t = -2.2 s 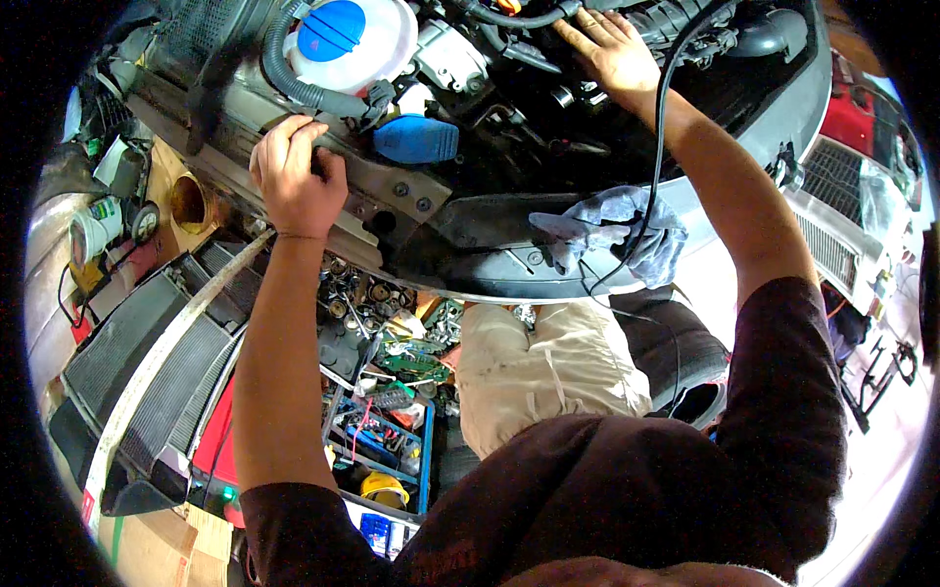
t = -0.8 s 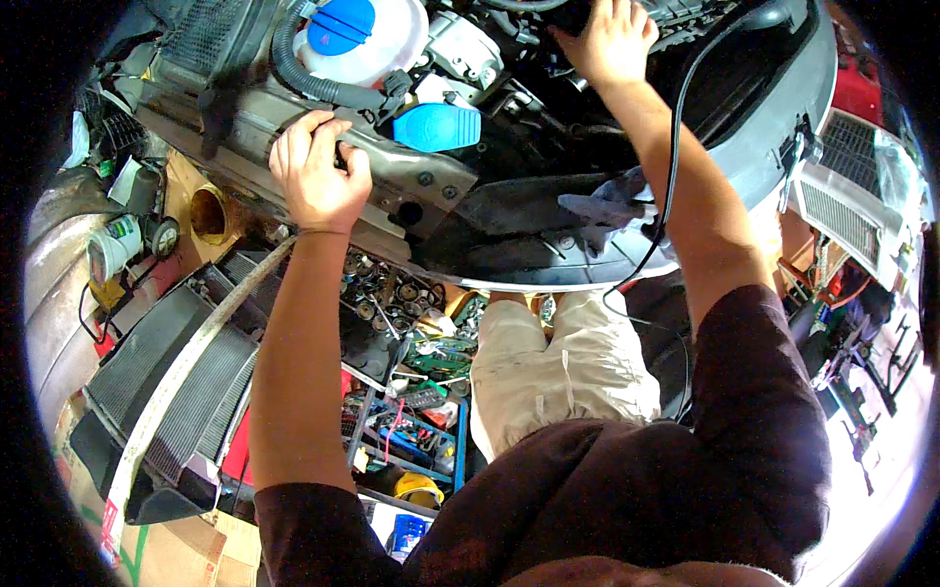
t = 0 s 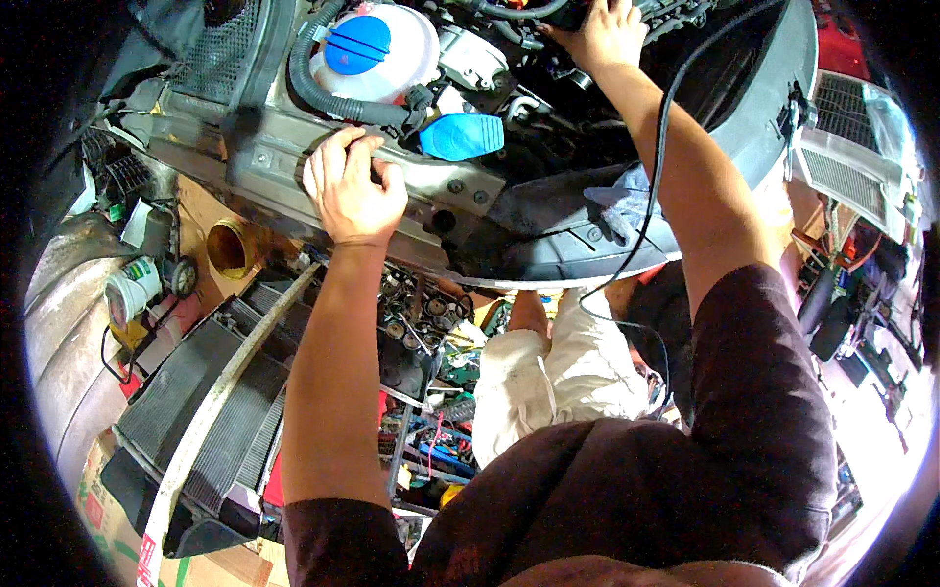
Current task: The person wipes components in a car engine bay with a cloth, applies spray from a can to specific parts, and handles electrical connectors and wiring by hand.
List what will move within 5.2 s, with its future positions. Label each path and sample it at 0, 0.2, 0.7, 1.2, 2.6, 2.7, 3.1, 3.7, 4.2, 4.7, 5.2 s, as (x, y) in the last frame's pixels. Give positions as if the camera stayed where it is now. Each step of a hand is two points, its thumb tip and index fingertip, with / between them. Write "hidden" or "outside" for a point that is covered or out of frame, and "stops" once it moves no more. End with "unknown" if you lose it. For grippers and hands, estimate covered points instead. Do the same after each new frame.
left hand: (377, 160)/(376, 139) (376, 162)/(374, 141) (374, 160)/(376, 139) (373, 164)/(373, 143) (372, 166)/(370, 145) (372, 167)/(369, 146) (371, 168)/(368, 148) (371, 165)/(369, 146) (374, 164)/(368, 141) (379, 161)/(369, 140) (401, 165)/(383, 159)
right hand: (558, 31)/outside (549, 32)/outside (550, 26)/outside (547, 37)/outside (551, 37)/outside (548, 35)/outside (562, 42)/outside (561, 46)/(572, 1) (561, 41)/outside (570, 39)/outside (564, 8)/outside

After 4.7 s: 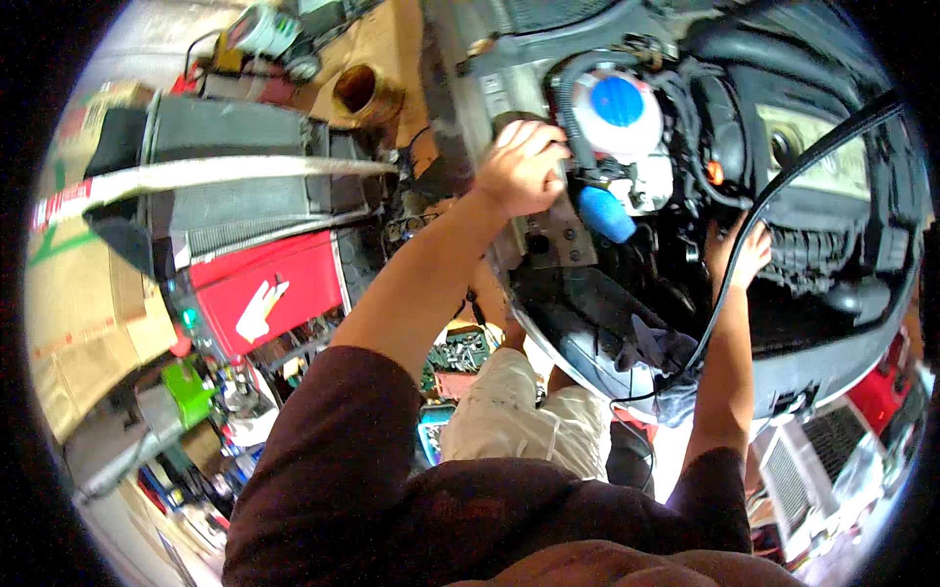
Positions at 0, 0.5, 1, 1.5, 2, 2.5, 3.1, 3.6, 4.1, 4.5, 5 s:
blue-grey cloth rag: (658, 352) (658, 352) (658, 352) (658, 352) (658, 352) (658, 352) (658, 352) (658, 352) (658, 352) (658, 352) (679, 371)
left hand: (552, 171)/(563, 155) (564, 189)/(562, 175) (437, 435)/(436, 427) (450, 458)/(447, 455) (455, 447)/(452, 442) (465, 462)/(463, 456) (451, 455)/(449, 449) (438, 442)/(438, 434) (446, 392)/(447, 381) (452, 395)/(454, 383) (663, 350)/(674, 320)
right hand: (715, 226)/(748, 213) (732, 204)/(766, 207) (761, 201)/(774, 181) (760, 194)/(753, 170) (768, 194)/(754, 164) (753, 200)/(747, 171) (722, 196)/(739, 223) (712, 203)/(742, 208) (715, 195)/(737, 215) (719, 200)/(748, 210) (803, 320)/(811, 318)

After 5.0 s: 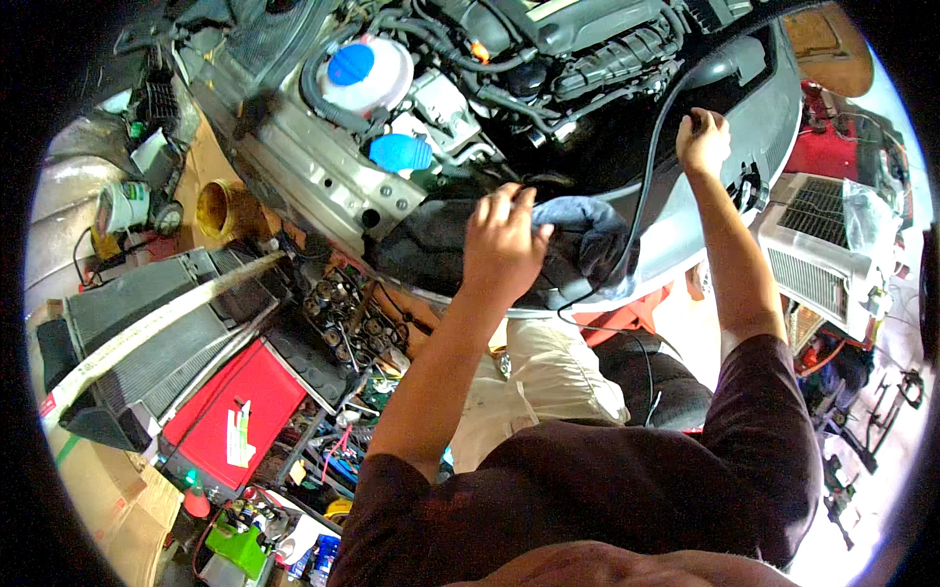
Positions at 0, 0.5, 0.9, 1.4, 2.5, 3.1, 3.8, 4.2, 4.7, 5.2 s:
blue-grey cloth rag: (579, 238) (537, 247) (498, 66) (508, 55) (491, 52) (478, 52) (502, 29) (491, 22) (484, 84) outside
left hand: (541, 229)/(526, 194) (498, 206)/(513, 212) (477, 12)/(485, 21) (518, 0)/outside (500, 3)/(494, 3) (507, 11)/(495, 10) outside (469, 4)/(479, 10) (426, 51)/(470, 41) (518, 13)/(503, 5)
right hand: (682, 115)/(690, 108) (682, 137)/(693, 121) (684, 145)/(690, 127) stops

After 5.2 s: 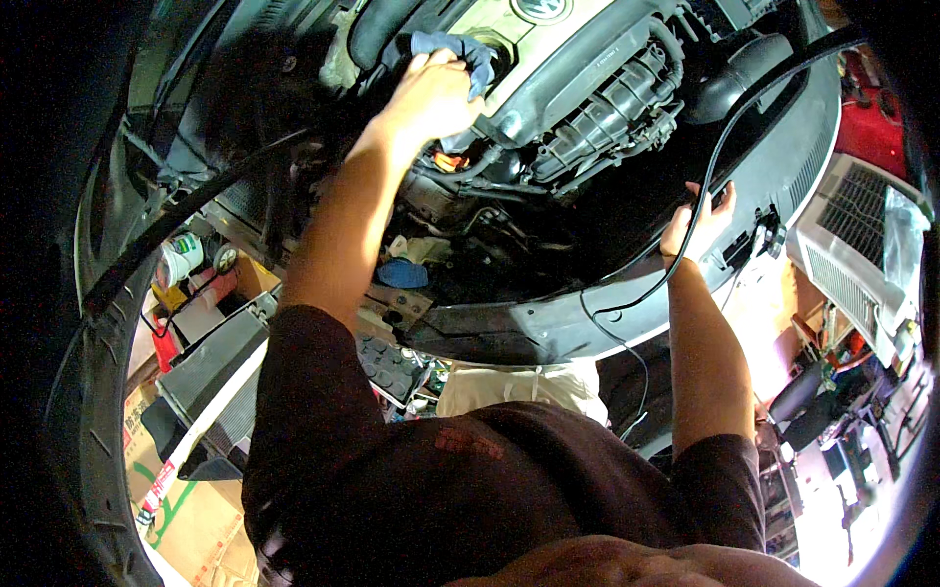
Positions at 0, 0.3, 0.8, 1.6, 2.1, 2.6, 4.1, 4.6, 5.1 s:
blue-grey cloth rag: (452, 62) (435, 63) (443, 76) (373, 328) (418, 295) stops
left hand: (476, 96)/(461, 82) (494, 85)/(474, 77) (477, 34)/(486, 36) (330, 368)/(321, 307) (428, 287)/(409, 284) (450, 291)/(429, 286) (450, 292)/(433, 290) stops
right hand: (689, 206)/(694, 182) (688, 208)/(694, 183) (687, 206)/(694, 184) (690, 191)/(694, 173) (595, 176)/(611, 148) (500, 147)/(552, 134) (494, 157)/(545, 139) (500, 162)/(540, 135) (492, 163)/(538, 143)

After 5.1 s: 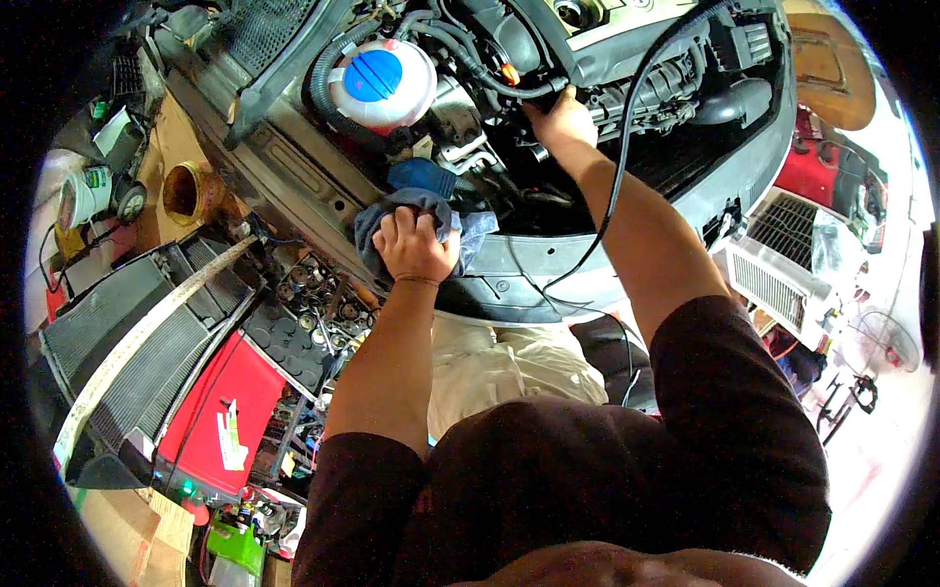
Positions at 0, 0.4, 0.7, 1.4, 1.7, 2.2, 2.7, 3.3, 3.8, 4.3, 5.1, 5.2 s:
blue-grey cloth rag: (420, 225) (420, 226) (419, 230) (415, 227) (417, 231) (416, 229) (415, 230) (430, 227) (419, 232) (478, 250) (453, 227) (457, 231)
chrome ratchet with oil filter cup socket: (730, 223) (730, 223) (730, 223) (730, 223) (730, 223) (730, 223) (730, 223) (728, 224) (728, 221) (596, 223) (500, 264) (499, 267)
left hand: (448, 226)/(425, 223) (446, 229)/(426, 224) (447, 229)/(419, 223) (443, 228)/(418, 223) (443, 226)/(420, 225) (437, 227)/(410, 219) (435, 228)/(411, 224) (430, 215)/(413, 208) (423, 215)/(402, 216) (460, 246)/(465, 236) (442, 263)/(447, 234) (450, 270)/(454, 236)
right hand: (523, 104)/(567, 101) (523, 110)/(560, 96) (516, 102)/(559, 99) (519, 98)/(558, 98) (523, 110)/(562, 87) (520, 108)/(555, 87) (514, 99)/(565, 96) (718, 238)/(736, 248) (716, 234)/(718, 237) (616, 256)/(598, 258) (530, 285)/(494, 297) (531, 282)/(494, 296)

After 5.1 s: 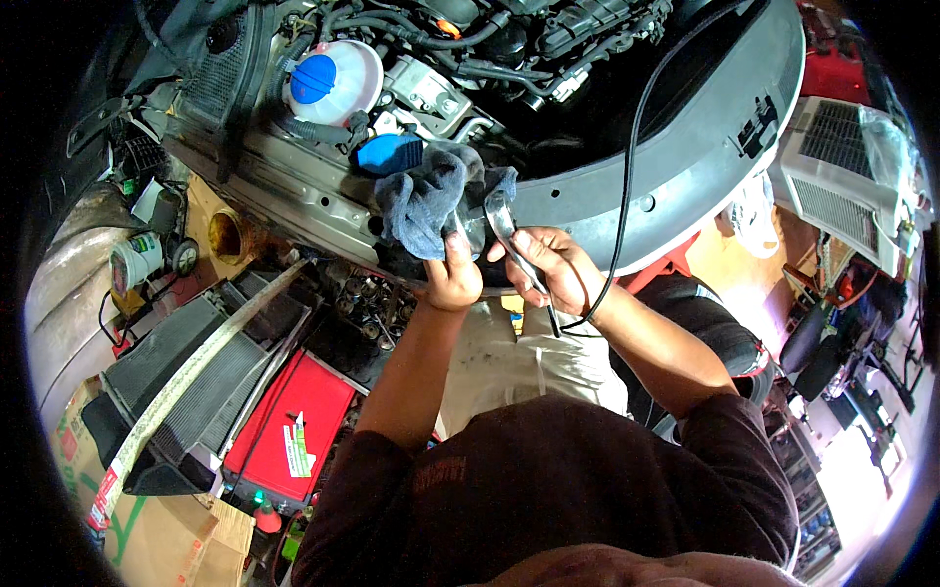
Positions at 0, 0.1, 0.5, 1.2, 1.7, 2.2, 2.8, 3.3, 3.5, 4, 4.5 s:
blue-grey cloth rag: (435, 194) (434, 195) (438, 205) stops
chrome ratchet with oil filter cup socket: (493, 220) (491, 222) (498, 224) (548, 73) (535, 52) (520, 39) (515, 40) (522, 38) (512, 40) (511, 41) (520, 36)
left hand: (437, 235)/(443, 205) (444, 239)/(444, 204) (450, 191)/(496, 205) (408, 55)/(424, 61) (397, 34)/(431, 33) (396, 31)/(423, 25) (431, 112)/(433, 94) (445, 211)/(445, 183) stops
right hand: (522, 232)/(491, 256) (524, 229)/(489, 254) (528, 245)/(532, 225) (551, 96)/(552, 111) (544, 74)/(553, 79) (527, 61)/(543, 74) (507, 62)/(519, 86) (534, 59)/(555, 83) (503, 56)/(494, 81) (500, 56)/(491, 85) (537, 50)/(566, 70)

